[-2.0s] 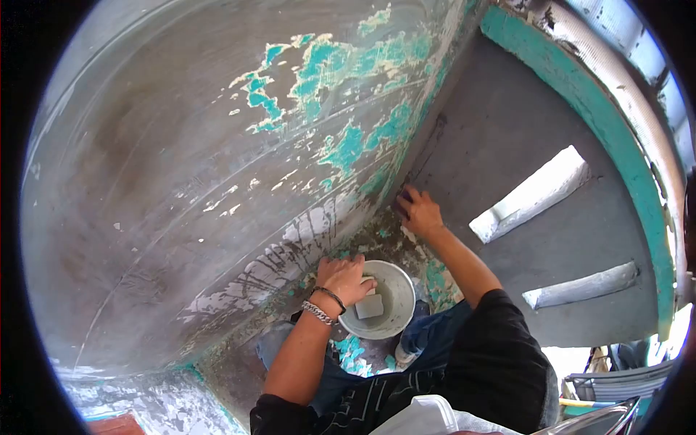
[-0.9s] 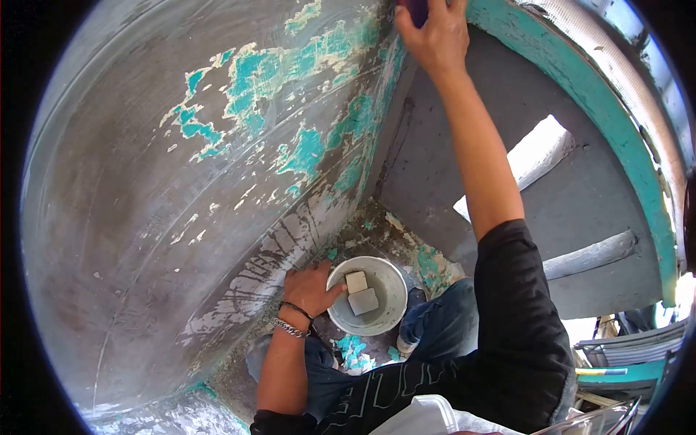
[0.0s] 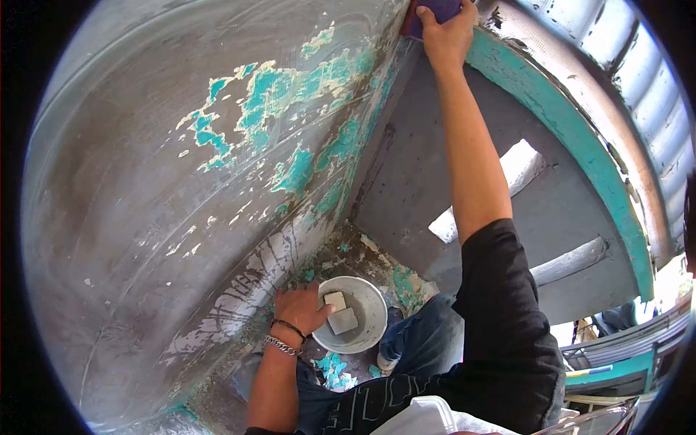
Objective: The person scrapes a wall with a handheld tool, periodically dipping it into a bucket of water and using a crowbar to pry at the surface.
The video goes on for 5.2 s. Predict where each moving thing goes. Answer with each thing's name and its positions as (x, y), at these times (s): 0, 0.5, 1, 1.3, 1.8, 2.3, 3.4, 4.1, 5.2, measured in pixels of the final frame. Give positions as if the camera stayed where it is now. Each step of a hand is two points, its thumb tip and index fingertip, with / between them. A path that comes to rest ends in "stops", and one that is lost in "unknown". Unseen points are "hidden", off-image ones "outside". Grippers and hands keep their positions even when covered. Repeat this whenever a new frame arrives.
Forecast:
purple sanding block with red sandpaper: (428, 15) (375, 135) (417, 28) (390, 98) (364, 170) (403, 232) (336, 297) (418, 67) (347, 214)
left hand: (331, 309)/(314, 287) (325, 317)/(306, 296) (328, 312)/(310, 287) (332, 329)/(315, 299) (332, 325)/(313, 294) (348, 307)/(329, 275) (304, 301)/(284, 271) (309, 304)/(289, 274) (322, 316)/(304, 281)
right hand: (423, 10)/(461, 2) (369, 138)/(394, 126) (426, 13)/(463, 4) (382, 100)/(409, 91) (357, 171)/(376, 165) (414, 234)/(390, 214) (338, 302)/(335, 289) (412, 69)/(431, 63) (346, 213)/(357, 210)

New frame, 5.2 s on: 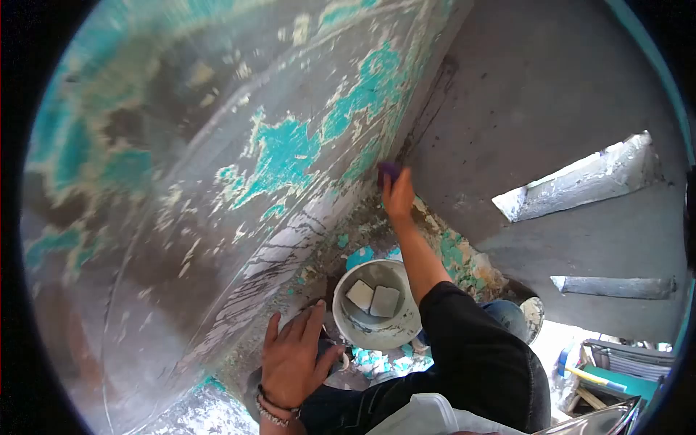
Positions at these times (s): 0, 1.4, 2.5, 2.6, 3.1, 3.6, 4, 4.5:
purple sanding block with red sandpaper: (388, 174) outside (383, 181) (384, 177) (383, 178) (405, 137) (410, 205) (383, 314)
left hand: (341, 348)/(317, 303) (338, 343)/(314, 301) (340, 341)/(321, 299) (340, 340)/(322, 297) (343, 335)/(322, 294) (350, 337)/(333, 295) (356, 334)/(319, 287) (371, 336)/(361, 308)
right hand: (386, 173)/(401, 168) outside (383, 181)/(393, 179) (383, 179)/(393, 177) (383, 179)/(391, 179) (399, 142)/(415, 145) (425, 191)/(399, 178) (395, 302)/(359, 284)

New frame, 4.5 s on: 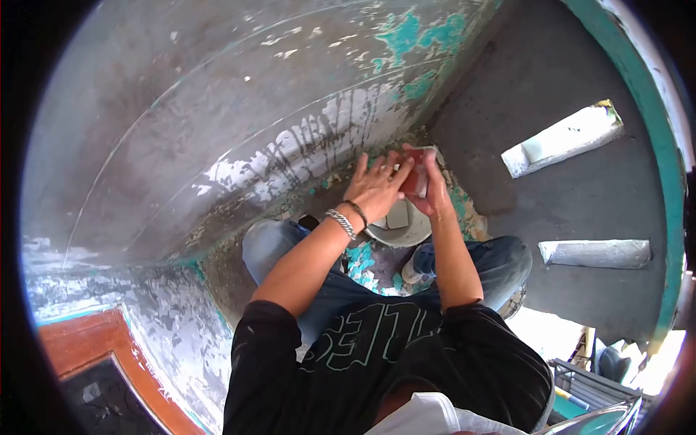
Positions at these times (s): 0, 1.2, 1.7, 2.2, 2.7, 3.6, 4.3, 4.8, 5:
purple sanding block with red sandpaper: (415, 172) (386, 181) (370, 102) (409, 94) (407, 89) (424, 75) (433, 76) (427, 78) (419, 101)
left hand: (399, 194)/(401, 159) (372, 229)/(359, 216) (339, 212)/(318, 205) (317, 185)/(300, 176) (376, 161)/(366, 143) (364, 159)/(358, 147) (375, 159)/(366, 145) stops
right hand: (431, 154)/(402, 147) (379, 186)/(384, 171) (361, 100)/(387, 94) (407, 79)/(424, 83) (407, 77)/(425, 83) (428, 74)/(442, 77) (428, 75)/(442, 78) (425, 78)/(440, 80) (419, 90)/(423, 92)

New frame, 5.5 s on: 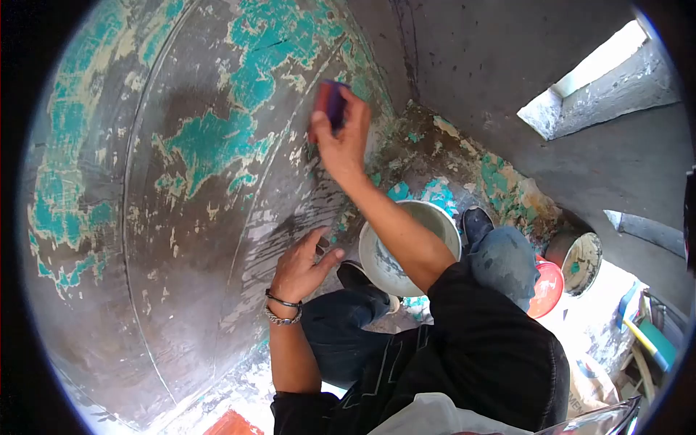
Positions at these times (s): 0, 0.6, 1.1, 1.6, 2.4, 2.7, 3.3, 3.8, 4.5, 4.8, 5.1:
purple sanding block with red sandpaper: (328, 108) (352, 108) (296, 154) (348, 118) (341, 136) (353, 96) (332, 119) (361, 126) (370, 141) (375, 124) (376, 123)
left hand: (341, 252)/(325, 229) (335, 256)/(319, 236) (336, 257)/(319, 236) (336, 260)/(320, 241) (332, 269)/(316, 259) (332, 269)/(316, 259) (340, 262)/(326, 247) (332, 259)/(316, 246) (331, 259)/(317, 245) (331, 255)/(316, 241) (339, 253)/(324, 234)
right hand: (326, 116)/(351, 96) (329, 121)/(353, 102) (289, 164)/(311, 129) (323, 135)/(338, 116) (329, 137)/(352, 116) (342, 97)/(366, 83) (329, 123)/(353, 108) (346, 123)/(356, 117) (369, 125)/(368, 129) (376, 116)/(377, 116) (373, 114)/(381, 115)

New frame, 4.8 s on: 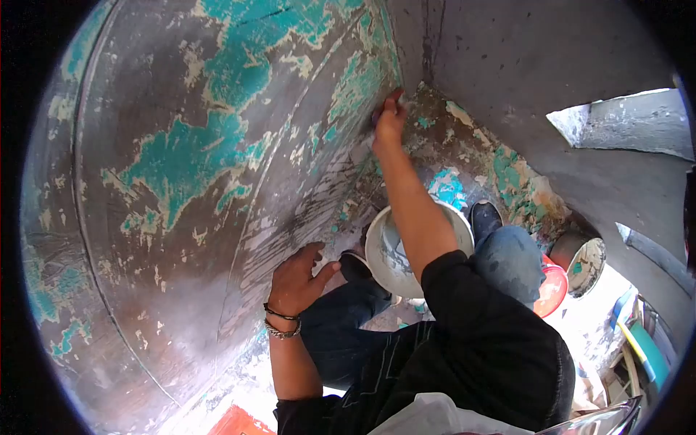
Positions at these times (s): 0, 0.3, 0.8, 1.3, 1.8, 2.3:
purple sanding block with red sandpaper: (384, 109) (385, 107) (286, 131) (228, 172) (398, 247) (427, 217)
left hand: (338, 263)/(320, 245) (346, 261)/(330, 238) (352, 288)/(329, 266) (336, 301)/(315, 277) (307, 323)/(287, 299) (319, 315)/(300, 287)
right hand: (386, 100)/(387, 99) (383, 98)/(391, 99) (278, 150)/(308, 98) (225, 201)/(211, 155) (392, 255)/(382, 232) (409, 232)/(422, 223)

